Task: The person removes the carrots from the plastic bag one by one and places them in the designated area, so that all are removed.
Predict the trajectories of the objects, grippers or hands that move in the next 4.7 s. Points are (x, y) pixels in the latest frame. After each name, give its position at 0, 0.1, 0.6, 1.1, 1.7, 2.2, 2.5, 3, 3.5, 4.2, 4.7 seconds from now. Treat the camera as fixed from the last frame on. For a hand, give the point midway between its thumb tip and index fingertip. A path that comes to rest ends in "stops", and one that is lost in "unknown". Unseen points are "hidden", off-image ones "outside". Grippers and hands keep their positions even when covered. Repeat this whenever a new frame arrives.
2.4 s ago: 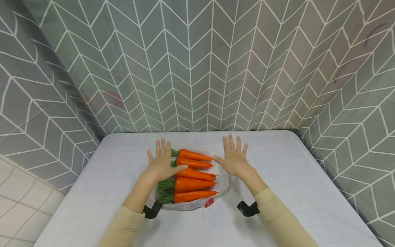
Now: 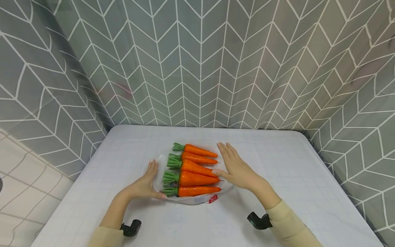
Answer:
orange carrot with green top: (195, 179) (195, 179) (195, 179) (195, 179) (195, 179) (195, 180) (195, 180) (196, 174) (210, 165) (227, 156) (242, 152)
right hand: (215, 158) (213, 158) (204, 164) (201, 174) (197, 183) (196, 183) (197, 183) (201, 176) (214, 168) (232, 162) (247, 158)

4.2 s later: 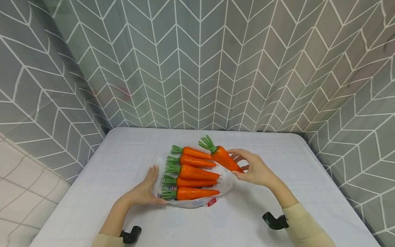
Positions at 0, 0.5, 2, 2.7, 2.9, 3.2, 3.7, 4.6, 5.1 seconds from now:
orange carrot with green top: (225, 158) (241, 154) (270, 151) (267, 151) (265, 154) (264, 155) stops
right hand: (230, 164) (246, 160) (275, 155) (269, 155) (267, 157) (266, 158) (266, 159) (265, 155) (252, 156)

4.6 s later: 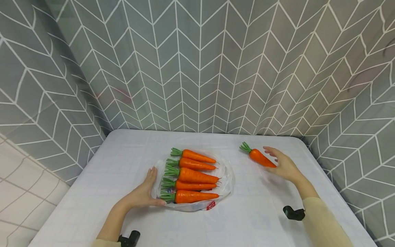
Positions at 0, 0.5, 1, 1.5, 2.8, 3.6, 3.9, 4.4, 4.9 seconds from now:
right hand: (265, 158) (251, 160) (243, 159) (235, 159) (207, 167) (198, 177) stops

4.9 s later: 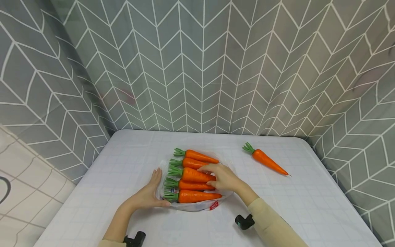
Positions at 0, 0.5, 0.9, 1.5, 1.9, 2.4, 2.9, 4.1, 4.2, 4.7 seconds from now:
orange carrot with green top: (197, 176) (204, 168) (215, 165) (229, 161) (237, 160) (248, 160) (258, 160) (265, 168) stops
right hand: (201, 179) (208, 173) (221, 171) (236, 169) (244, 168) (255, 167) (265, 169) (271, 174) stops

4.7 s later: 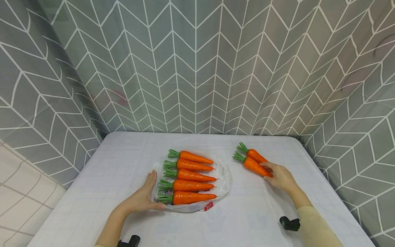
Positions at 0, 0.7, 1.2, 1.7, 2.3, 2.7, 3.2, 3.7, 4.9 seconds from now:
right hand: (263, 173) (266, 171) (261, 171) (253, 169) (242, 168) (233, 168) (219, 174) (207, 178) (195, 195)

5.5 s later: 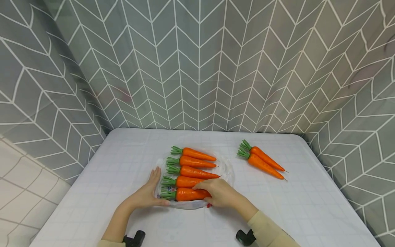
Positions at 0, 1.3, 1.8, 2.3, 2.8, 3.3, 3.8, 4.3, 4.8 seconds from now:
orange carrot with green top: (193, 194) (202, 169) (212, 165) (224, 163) (239, 163) (252, 164) (262, 164) (265, 167) (264, 173)
right hand: (197, 196) (208, 176) (218, 174) (231, 172) (245, 173) (258, 173) (269, 174) (271, 176) (271, 180)

